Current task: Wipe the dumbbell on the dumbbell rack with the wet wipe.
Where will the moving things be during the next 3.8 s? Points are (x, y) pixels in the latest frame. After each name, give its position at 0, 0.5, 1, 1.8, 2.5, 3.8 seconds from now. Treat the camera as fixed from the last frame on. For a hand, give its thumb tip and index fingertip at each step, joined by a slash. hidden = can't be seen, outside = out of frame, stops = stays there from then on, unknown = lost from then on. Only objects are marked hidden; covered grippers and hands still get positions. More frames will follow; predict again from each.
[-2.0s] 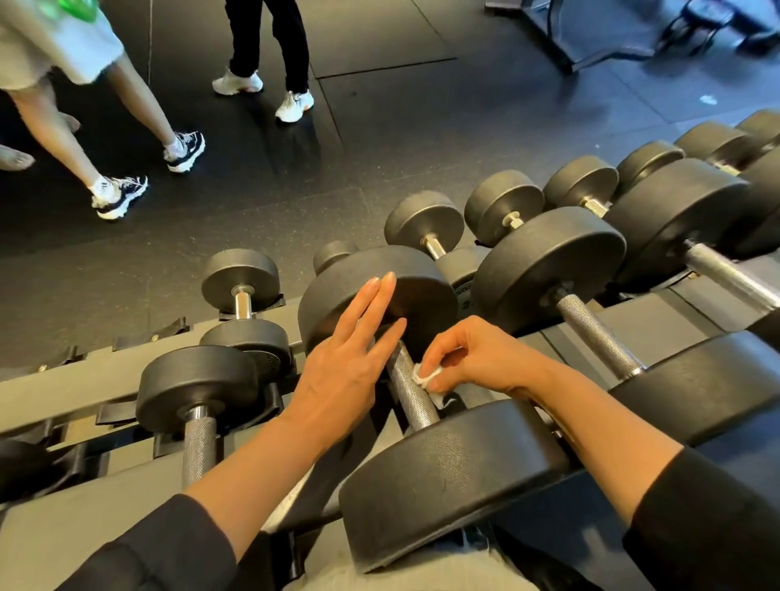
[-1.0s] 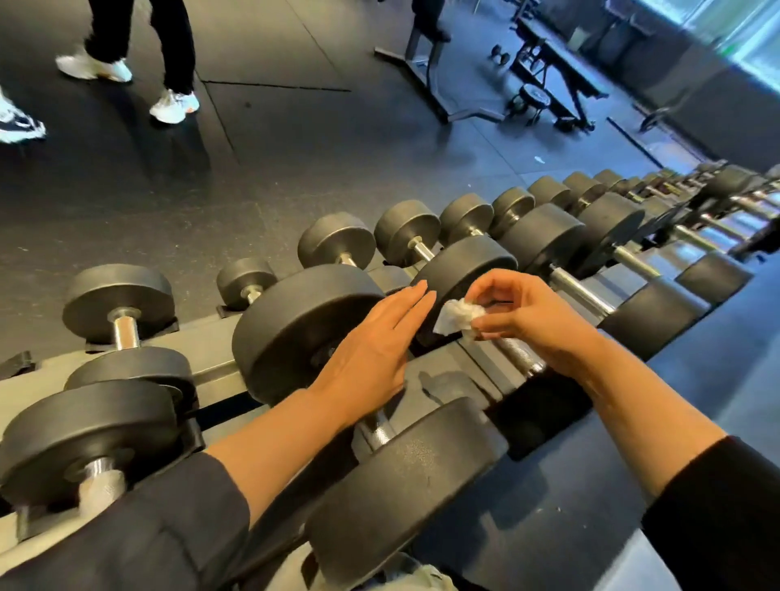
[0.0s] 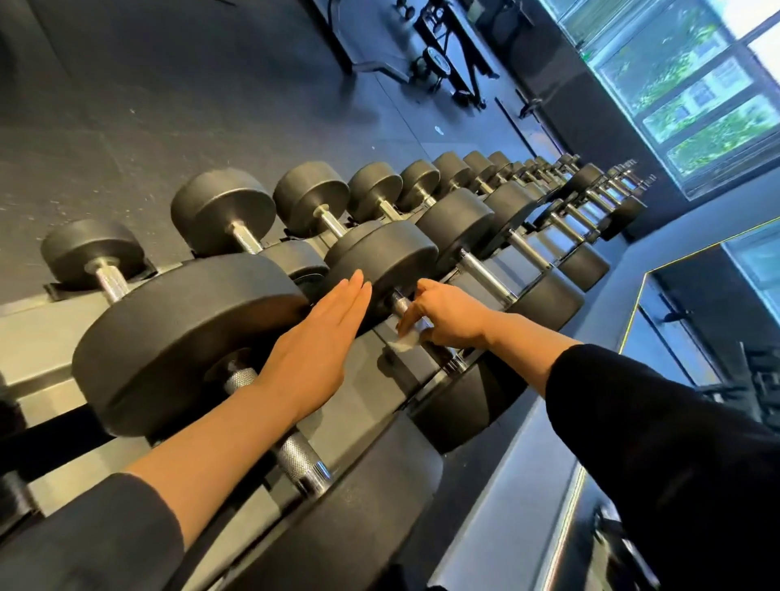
white wet wipe: (403, 338) (398, 307) (415, 343) (422, 312) (443, 330) (442, 331)
left hand: (347, 346)/(365, 272) (343, 347)/(367, 274) (327, 356)/(366, 281) (396, 286)/(432, 233) (413, 304)/(431, 256) (380, 325)/(405, 267)
right hand: (414, 337)/(397, 331) (416, 302)/(405, 288) (432, 337)/(424, 326) (430, 312)/(417, 307) (436, 331)/(449, 328) (442, 337)/(443, 331)

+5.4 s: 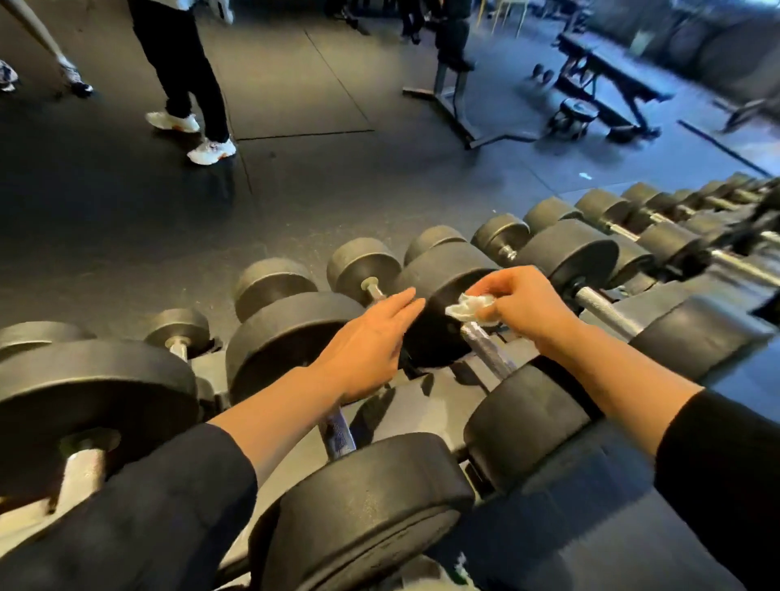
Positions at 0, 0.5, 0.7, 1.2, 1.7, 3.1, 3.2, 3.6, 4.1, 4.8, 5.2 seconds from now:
white wet wipe: (470, 308) (451, 334) (453, 339) (490, 378) (466, 331) (495, 331) (499, 337) (509, 358) (493, 333) (492, 324) (529, 322)
left hand: (402, 334)/(426, 285) (411, 361)/(425, 294) unknown
right hand: (479, 309)/(464, 298) (468, 332)/(444, 324) (465, 333)/(443, 326) (491, 374)/(477, 366) (470, 336)/(464, 326) (496, 338)/(487, 327) (497, 346)/(491, 336) (512, 355)/(506, 355) (486, 329)/(483, 328) (496, 328)/(483, 315) (536, 322)/(529, 312)

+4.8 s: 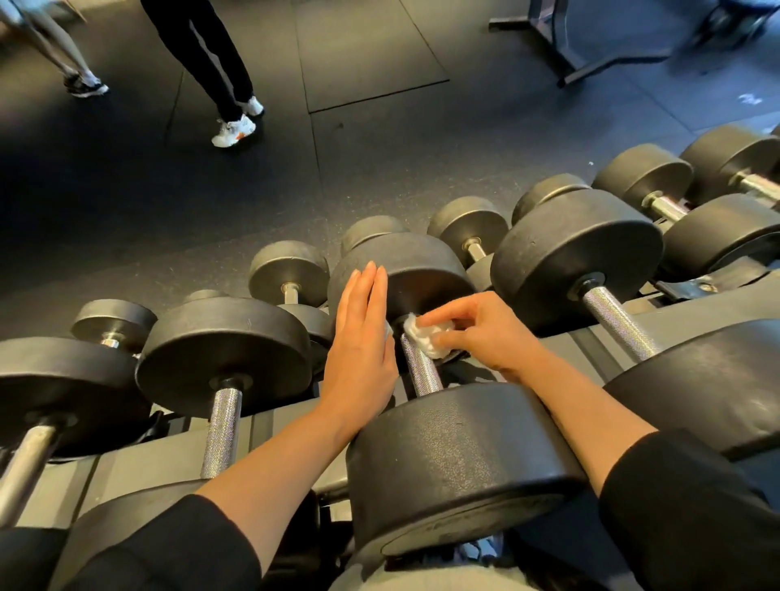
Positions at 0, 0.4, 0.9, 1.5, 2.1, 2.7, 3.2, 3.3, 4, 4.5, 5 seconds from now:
white wet wipe: (428, 336) (462, 340) (640, 275) (581, 290) (575, 312) (619, 352) (603, 311) (622, 331) (630, 310) (658, 329) (625, 319)
balled-up white wipe: (389, 329) hidden hidden hidden hidden hidden hidden hidden (602, 284) (620, 287) (624, 283)
left hand: (385, 327)/(379, 262) (411, 315)/(422, 256) (506, 314)/(548, 250) (515, 332)/(539, 256) (507, 329)/(535, 260) (504, 331)/(534, 264) (509, 322)/(549, 247) (528, 307)/(562, 230) (600, 288)/(601, 221) (620, 294)/(630, 222) (619, 282)/(641, 227)
right hand: (433, 342)/(417, 325) (477, 340)/(459, 329) (653, 269)/(625, 251) (591, 283)/(565, 269) (585, 315)/(579, 314) (628, 350)/(619, 342) (617, 303)/(611, 298) (637, 326)/(626, 320) (643, 300)/(623, 297) (645, 342)/(653, 336) (629, 307)/(615, 299)

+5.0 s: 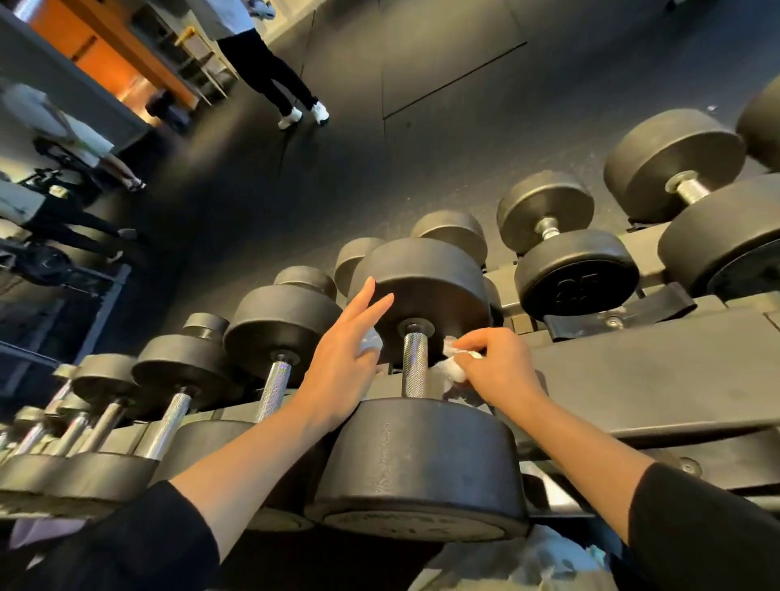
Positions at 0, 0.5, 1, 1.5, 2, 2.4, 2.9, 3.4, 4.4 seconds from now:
white wet wipe: (455, 362) (433, 382) (414, 360) (576, 276) outside outside outside outside outside
left hand: (379, 337)/(396, 286) (377, 343)/(396, 286) (375, 339)/(392, 282) (507, 294)/(526, 226) outside outside outside outside outside
right hand: (458, 350)/(450, 340) (430, 393)/(429, 376) (418, 378)/(409, 357) (579, 282)/(585, 260) outside outside outside outside outside

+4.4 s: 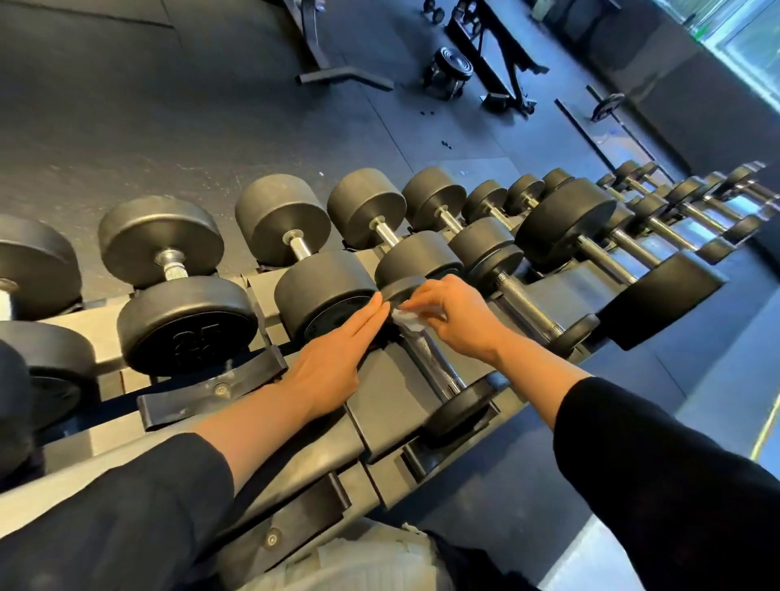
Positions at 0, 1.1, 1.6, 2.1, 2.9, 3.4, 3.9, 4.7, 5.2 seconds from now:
white wet wipe: (408, 318) (414, 312) (452, 350) (428, 326) (439, 328) (465, 358) (533, 297) (509, 301) (529, 317)
left hand: (353, 362)/(384, 297) (376, 360)/(403, 290) (389, 362)/(412, 290) (419, 347)/(416, 288) (414, 350)/(413, 290) (423, 328)/(429, 280) (487, 291)/(494, 254) (471, 303)/(485, 254) (470, 309)/(488, 257)
right hand: (424, 312)/(400, 302) (418, 324)/(413, 316) (446, 360)/(450, 356) (422, 330)/(417, 308) (443, 331)/(439, 316) (465, 356)/(467, 348) (540, 298)/(536, 286) (521, 304)/(502, 294) (540, 320)/(523, 315)

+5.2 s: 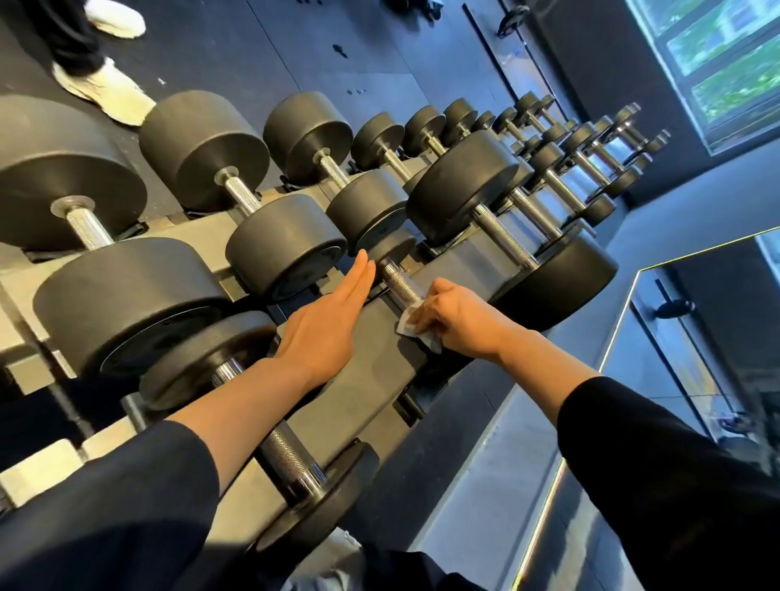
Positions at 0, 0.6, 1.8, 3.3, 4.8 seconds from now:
white wet wipe: (417, 327) (390, 294) (411, 282) (422, 308) (439, 327)
left hand: (343, 322)/(364, 254) (341, 315)/(365, 250) (392, 325)/(399, 257) (396, 311)/(395, 250) (380, 314)/(367, 257)
right hand: (429, 330)/(410, 322) (402, 284)/(381, 266) (412, 285)/(400, 270) (421, 306)/(414, 291) (442, 321)/(433, 322)

